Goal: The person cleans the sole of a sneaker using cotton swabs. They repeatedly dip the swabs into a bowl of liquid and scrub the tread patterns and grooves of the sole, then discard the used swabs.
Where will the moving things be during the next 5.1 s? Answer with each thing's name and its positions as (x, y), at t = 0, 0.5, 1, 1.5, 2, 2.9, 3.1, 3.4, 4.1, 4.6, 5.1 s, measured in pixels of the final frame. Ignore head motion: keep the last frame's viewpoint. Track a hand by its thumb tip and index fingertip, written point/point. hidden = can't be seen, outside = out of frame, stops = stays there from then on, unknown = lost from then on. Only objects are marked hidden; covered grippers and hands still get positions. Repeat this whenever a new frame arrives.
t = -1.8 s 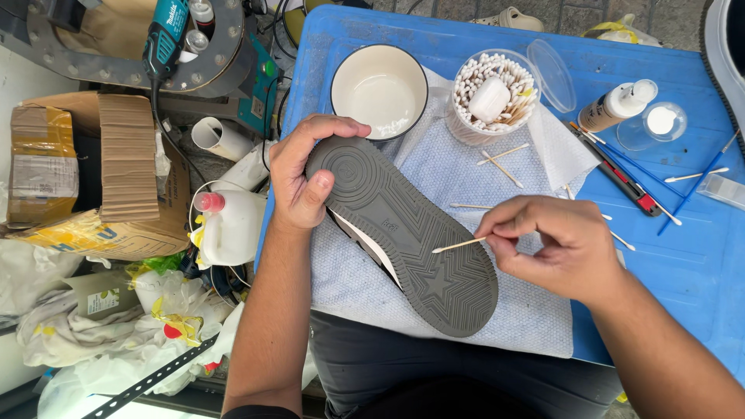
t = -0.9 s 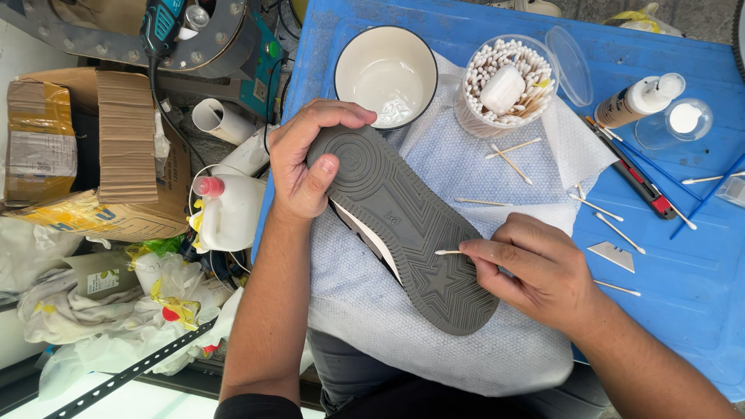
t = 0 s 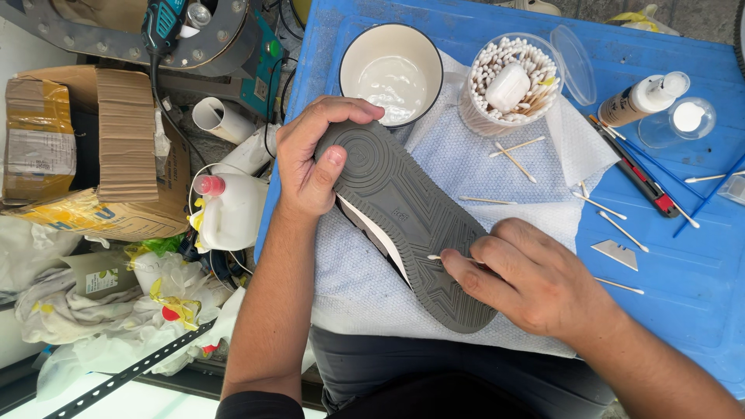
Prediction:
wooden cotton swab: (453, 258) (460, 247) (470, 206) (469, 221) (463, 230) (442, 254) (449, 239) (445, 247) (449, 243) (443, 252) (446, 241)
left hand: (342, 152)/(364, 117) (343, 149)/(363, 115) (445, 228)/(441, 194) (410, 187)/(388, 190) (244, 97)/(222, 74) (297, 152)/(333, 90) (296, 152)/(331, 91) (296, 154)/(327, 91) (303, 148)/(323, 92) (298, 144)/(323, 93) (298, 143)/(318, 90)
right hand: (471, 273)/(447, 254) (470, 248)/(463, 238) (488, 211)/(476, 203) (487, 232)/(477, 219) (472, 242)/(468, 230) (457, 265)/(446, 246) (461, 251)/(456, 233) (460, 262)/(450, 243) (462, 253)/(455, 235) (455, 261)/(448, 243) (456, 250)/(450, 233)

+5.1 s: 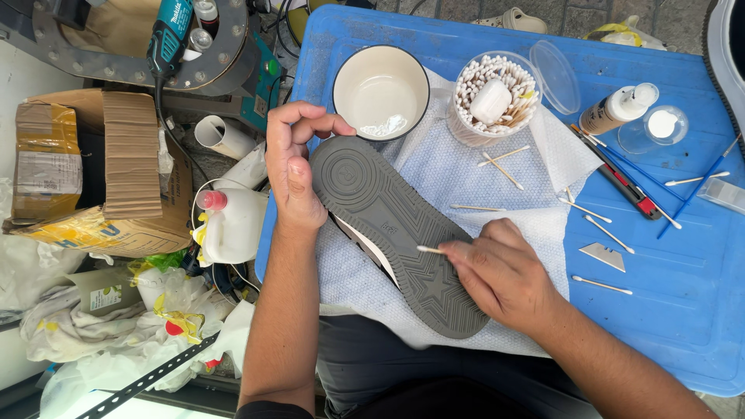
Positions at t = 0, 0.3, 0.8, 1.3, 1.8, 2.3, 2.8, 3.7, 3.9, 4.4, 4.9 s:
wooden cotton swab: (441, 251) (444, 243) (441, 261) (438, 259) (437, 260) (436, 266) (438, 263) (492, 228) (494, 218) (497, 218) (518, 208)
left hand: (298, 163)/(316, 113) (296, 165)/(314, 114) (297, 165)/(315, 114) (296, 164)/(314, 113) (293, 165)/(312, 114) (293, 165)/(314, 115) (298, 159)/(318, 116) (470, 339)/(437, 262) (479, 349)/(468, 285) (478, 333)/(462, 273) (490, 302)/(468, 233)
right hand: (451, 260)/(445, 243) (455, 253)/(447, 238) (453, 268)/(446, 255) (449, 267)/(442, 252) (450, 269)/(439, 253) (450, 270)/(438, 258) (455, 267)/(442, 256) (497, 232)/(486, 231) (497, 230)/(490, 218) (505, 228)/(500, 219) (527, 214)/(525, 204)

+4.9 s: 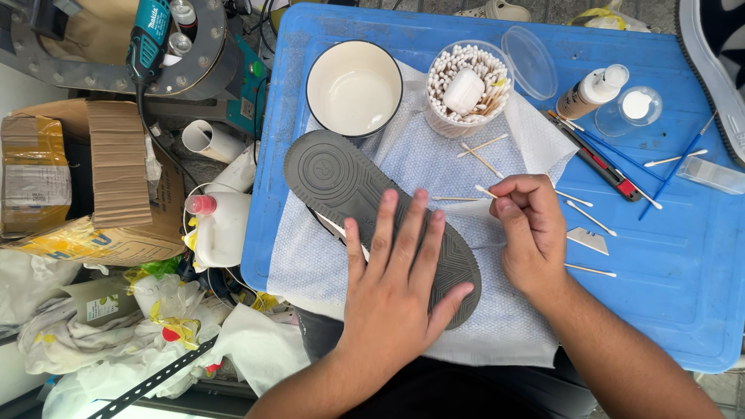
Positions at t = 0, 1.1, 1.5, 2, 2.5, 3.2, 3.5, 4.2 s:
wooden cotton swab: (494, 196) (488, 280) (482, 271) (450, 266) (455, 269) (467, 267) (474, 271) (481, 261)
left hand: (466, 290)/(441, 222) (469, 312)/(431, 216) (465, 309)/(427, 214) (462, 310)/(425, 214) (463, 311)/(428, 215) (462, 306)/(444, 222) (462, 309)/(444, 222) (466, 276)/(455, 263)
right hand: (503, 201)/(501, 191) (489, 290)/(492, 285) (481, 286)/(487, 269) (458, 281)/(449, 260) (479, 288)/(459, 260) (483, 273)/(468, 256) (479, 280)/(477, 264) (494, 249)/(480, 259)

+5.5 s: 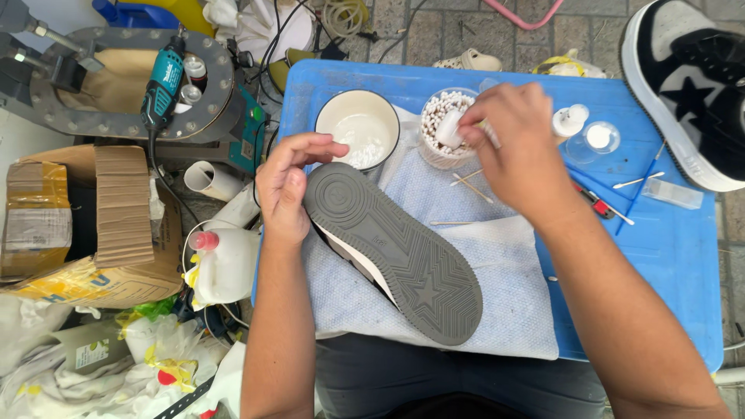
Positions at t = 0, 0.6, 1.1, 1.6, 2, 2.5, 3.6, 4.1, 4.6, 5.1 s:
sneaker with gray sole: (393, 250) (386, 242) stops
wooden cotton swab: (462, 130) (403, 115) (376, 135) (449, 225) (452, 226) (448, 241) (444, 248) (436, 265) stops
left hand: (302, 167)/(327, 133) (309, 185)/(346, 143) (303, 192)/(342, 157) (306, 190)/(341, 157) (310, 190)/(343, 157) (313, 188)/(343, 158) (312, 182)/(341, 154) stops
right hand: (465, 134)/(468, 126) (402, 122)/(404, 112) (377, 136)/(375, 130) (473, 220)/(478, 206) (468, 227)/(474, 216) (443, 252)/(446, 236) (441, 255)/(443, 245) (440, 268)/(434, 261) stops

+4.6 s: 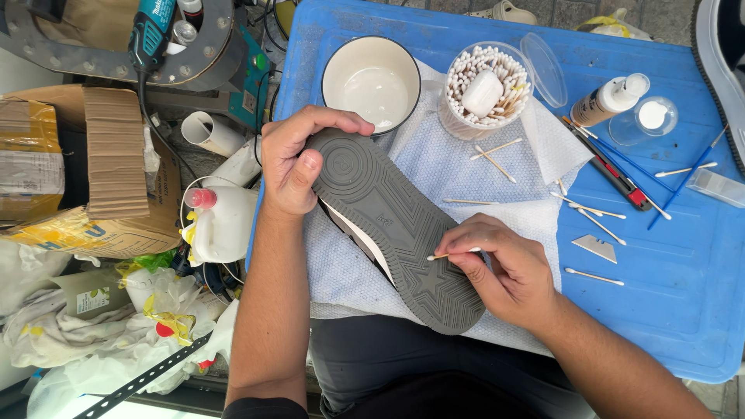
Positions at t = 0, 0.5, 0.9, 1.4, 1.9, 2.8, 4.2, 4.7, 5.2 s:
wooden cotton swab: (453, 254) (450, 255) (451, 255) (448, 254) (450, 253) (450, 253) (487, 218) (486, 219) (471, 247)
left hand: (316, 155)/(353, 127) (318, 156)/(354, 128) (320, 158)/(354, 127) (321, 160)/(354, 128) (319, 158)/(355, 127) (320, 161)/(354, 130) (441, 333)/(416, 290) (442, 336)/(412, 332) (421, 305)/(408, 301)
right hand: (453, 258)/(453, 250) (451, 259)/(448, 252) (454, 254)/(449, 250) (452, 256)/(448, 252) (453, 251)/(449, 249) (455, 249)/(449, 249) (502, 218)/(500, 212) (498, 219)/(495, 209) (476, 248)/(473, 236)

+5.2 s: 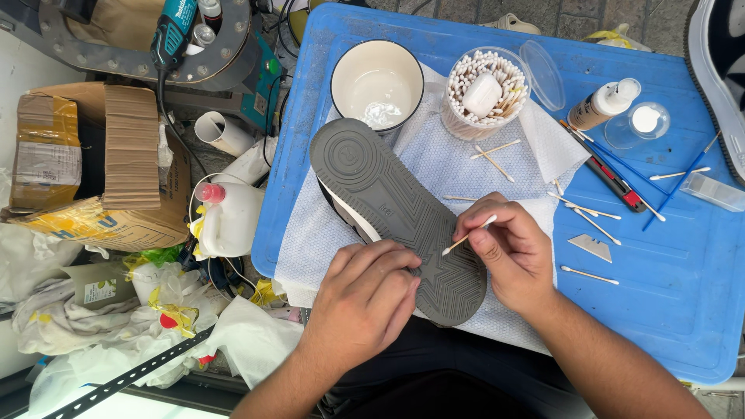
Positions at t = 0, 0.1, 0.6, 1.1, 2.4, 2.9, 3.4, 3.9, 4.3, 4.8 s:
wooden cotton swab: (469, 235) (481, 222) (522, 193) (520, 194) (463, 258) (454, 252) (454, 253) (458, 264) (477, 252) (473, 257)
left hand: (419, 287)/(406, 282) (416, 284)/(414, 276) (444, 274)/(448, 268) (441, 275)/(448, 257) (393, 258)/(404, 218) (395, 257)/(404, 217) (397, 258)/(404, 217) (395, 258)/(405, 216) (415, 249)/(412, 231) (438, 258)/(427, 249)
right hand: (474, 236)/(471, 225) (490, 218)/(485, 211) (534, 191)/(534, 183) (526, 195)/(538, 195) (464, 270)/(460, 253) (460, 265)/(453, 247) (455, 261)/(456, 244) (459, 274)/(457, 257) (479, 255)/(473, 247) (477, 263)/(473, 251)

